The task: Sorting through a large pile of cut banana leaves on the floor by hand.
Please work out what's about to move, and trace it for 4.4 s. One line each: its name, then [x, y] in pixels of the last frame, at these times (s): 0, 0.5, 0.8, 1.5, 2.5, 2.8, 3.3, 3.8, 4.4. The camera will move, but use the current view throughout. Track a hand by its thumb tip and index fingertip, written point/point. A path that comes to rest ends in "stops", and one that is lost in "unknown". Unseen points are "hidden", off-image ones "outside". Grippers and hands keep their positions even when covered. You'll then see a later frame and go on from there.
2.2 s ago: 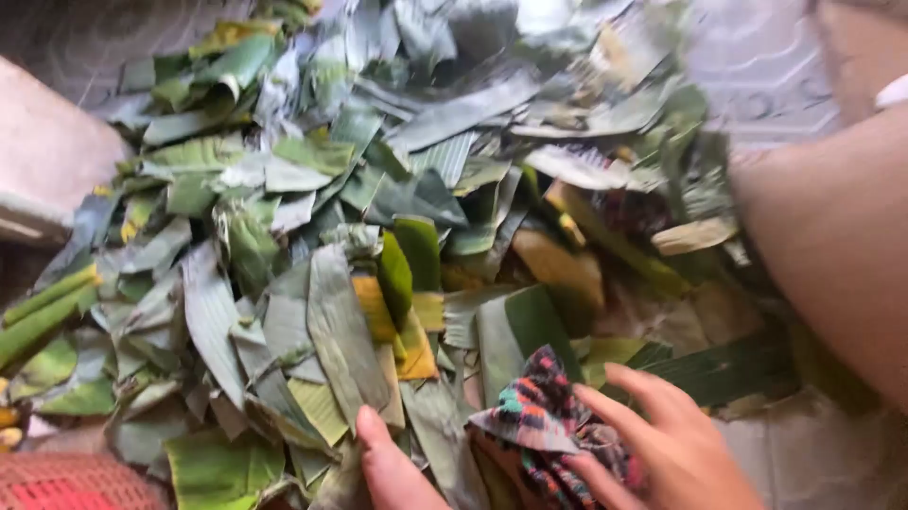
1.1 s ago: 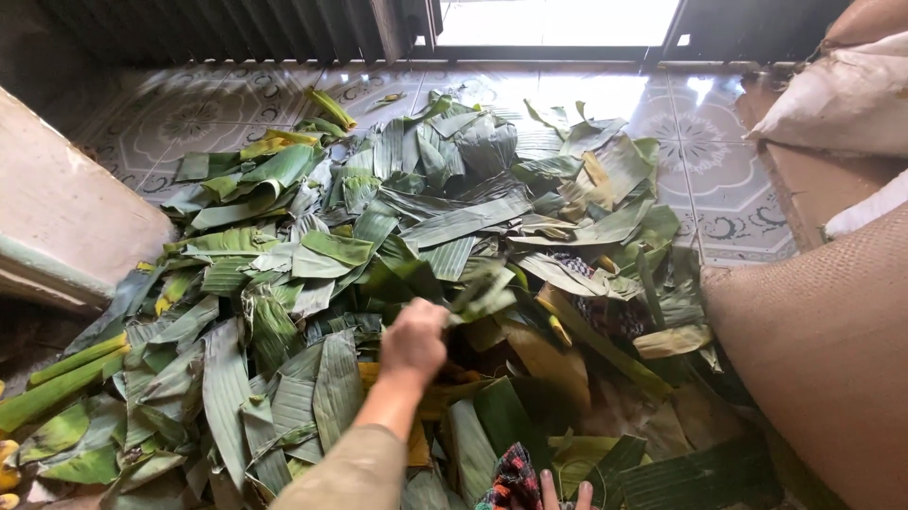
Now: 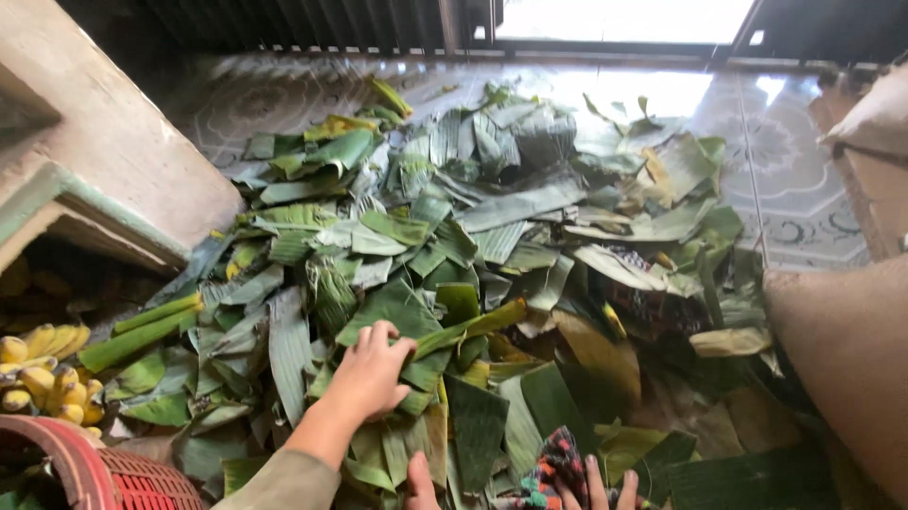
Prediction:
rolled yellow-green banana leaf strip: [468, 329] [307, 214] [333, 234] stops
bunch of green banana leaf pieces: [394, 333] [392, 348] [392, 350] [424, 350] [567, 429] stops
multicolored plaid cloth: [556, 475] [556, 475] [556, 475] outside outside outside outside stops
left hand: [400, 388]/[410, 346] [296, 289]/[255, 254] [413, 342]/[432, 314] [407, 322]/[416, 308] outside outside outside outside [524, 497]/outside
right hand: [579, 486]/[560, 471] outside/[558, 480] outside/[563, 482] outside/[556, 488] outside outside outside outside outside

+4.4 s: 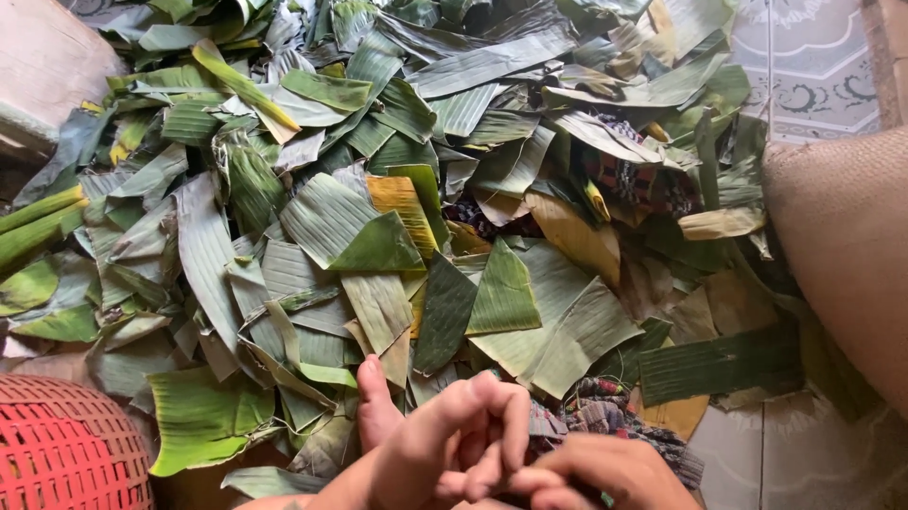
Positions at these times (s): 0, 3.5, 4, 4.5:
left hand: [495, 394]/[509, 469] [510, 397]/[505, 336] stops
right hand: [536, 498]/[540, 505] [820, 483]/[707, 504] [764, 493]/[736, 482] [674, 508]/[679, 508]

